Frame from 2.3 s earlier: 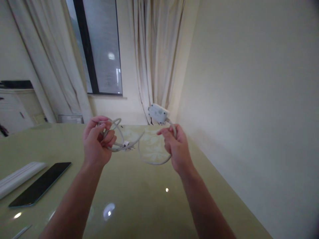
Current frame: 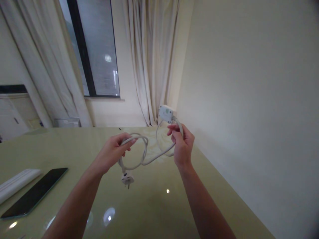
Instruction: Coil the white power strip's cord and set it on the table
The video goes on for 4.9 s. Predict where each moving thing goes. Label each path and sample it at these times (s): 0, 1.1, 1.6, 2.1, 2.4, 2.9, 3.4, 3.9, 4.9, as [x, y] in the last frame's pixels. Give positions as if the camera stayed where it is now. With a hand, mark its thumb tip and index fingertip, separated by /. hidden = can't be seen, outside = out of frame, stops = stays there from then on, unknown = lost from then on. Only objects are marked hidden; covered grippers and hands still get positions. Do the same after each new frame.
white power strip with cord: [166, 114] [139, 123] [149, 125] [168, 124] [167, 123] [138, 133] [157, 132] [173, 116] [182, 106]
left hand: [137, 140]/[135, 143] [137, 137]/[140, 131] [127, 137]/[127, 132] [147, 148]/[150, 154] [166, 162]/[162, 150] [147, 143]/[152, 145] [128, 145]/[131, 145] [122, 136]/[125, 130] [146, 169]/[157, 160]
right hand: [173, 131]/[169, 128] [150, 139]/[146, 129] [161, 131]/[160, 128] [173, 128]/[174, 128] [167, 130]/[170, 128] [161, 138]/[156, 130] [171, 133]/[167, 127] [187, 127]/[182, 123] [198, 124]/[193, 120]

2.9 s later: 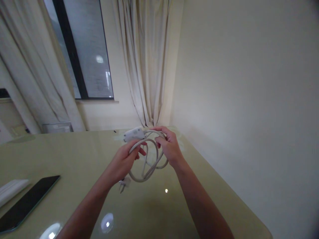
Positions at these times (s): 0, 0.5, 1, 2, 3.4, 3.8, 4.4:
white power strip with cord: [134, 135] [152, 133] [167, 116] [175, 106] [167, 113] [166, 113] [170, 111]
left hand: [143, 144]/[147, 145] [123, 147]/[127, 147] [117, 138]/[120, 132] [143, 170]/[153, 160] [146, 186]/[140, 170] [145, 177]/[143, 167] [132, 141]/[133, 136]
right hand: [157, 138]/[151, 130] [166, 133]/[162, 127] [181, 126]/[176, 123] [191, 123]/[186, 119] [185, 123]/[180, 120] [185, 122]/[180, 118] [191, 119]/[180, 115]

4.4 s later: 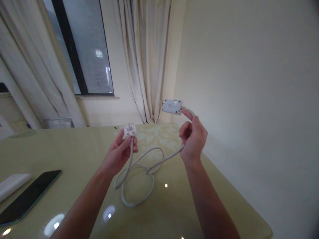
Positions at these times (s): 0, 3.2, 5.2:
white power strip with cord: [172, 107] [104, 151] [95, 149]
left hand: [132, 137]/[134, 132] [109, 158]/[102, 161] unknown
right hand: [194, 115]/[182, 111] [160, 163]/[155, 159] [209, 114]/[208, 115]

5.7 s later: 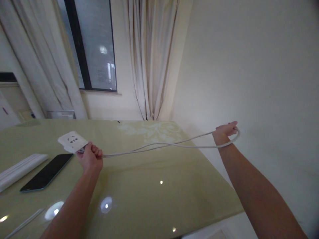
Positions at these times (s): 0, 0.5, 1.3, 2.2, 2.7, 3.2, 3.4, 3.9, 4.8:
white power strip with cord: [73, 141] [53, 165] [67, 161] [95, 132] [103, 138] [115, 129] [112, 126] [117, 125] [136, 108]
left hand: [97, 141]/[87, 149] [77, 144]/[80, 152] [89, 146]/[85, 155] [110, 142]/[106, 145] [108, 145]/[105, 149] unknown

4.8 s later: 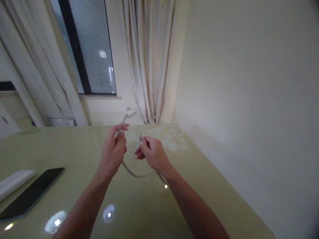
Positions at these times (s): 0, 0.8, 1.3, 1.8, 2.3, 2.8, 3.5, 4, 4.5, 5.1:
white power strip with cord: [130, 114] [149, 139] [130, 171] [138, 178] [147, 172] [114, 157] [103, 167] [143, 139] [138, 152] [145, 139]
left hand: [124, 131]/[125, 126] [143, 142]/[149, 131] [140, 143]/[142, 143] [142, 142]/[142, 147] [140, 158]/[147, 155] [119, 146]/[118, 154] [106, 134]/[108, 140] unknown
right hand: [140, 141]/[136, 145] [147, 133]/[147, 138] [149, 145]/[148, 139] [140, 149]/[136, 141] [156, 133]/[153, 129] [194, 127]/[189, 130] [230, 115]/[221, 117] [150, 128]/[145, 123] [139, 140]/[142, 143] [148, 135]/[144, 132]

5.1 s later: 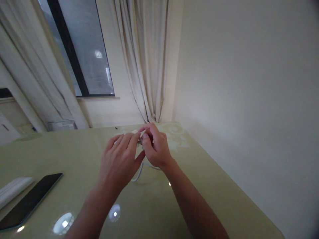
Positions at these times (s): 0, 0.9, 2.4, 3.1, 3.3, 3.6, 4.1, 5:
white power strip with cord: [141, 141] [145, 151] [188, 159] [175, 138] [192, 127] [189, 138] [152, 154] [163, 148]
left hand: [142, 148]/[143, 135] [136, 144]/[141, 141] [126, 137]/[116, 153] [119, 134]/[106, 150] [114, 132]/[104, 149] [117, 128]/[116, 142] [121, 130]/[123, 133] [62, 127]/[48, 141]
right hand: [144, 136]/[139, 133] [140, 146]/[142, 138] [173, 152]/[177, 156] [177, 130]/[181, 134] [196, 124]/[198, 127] [179, 121]/[181, 127] [142, 127]/[145, 136] [153, 133]/[157, 140]

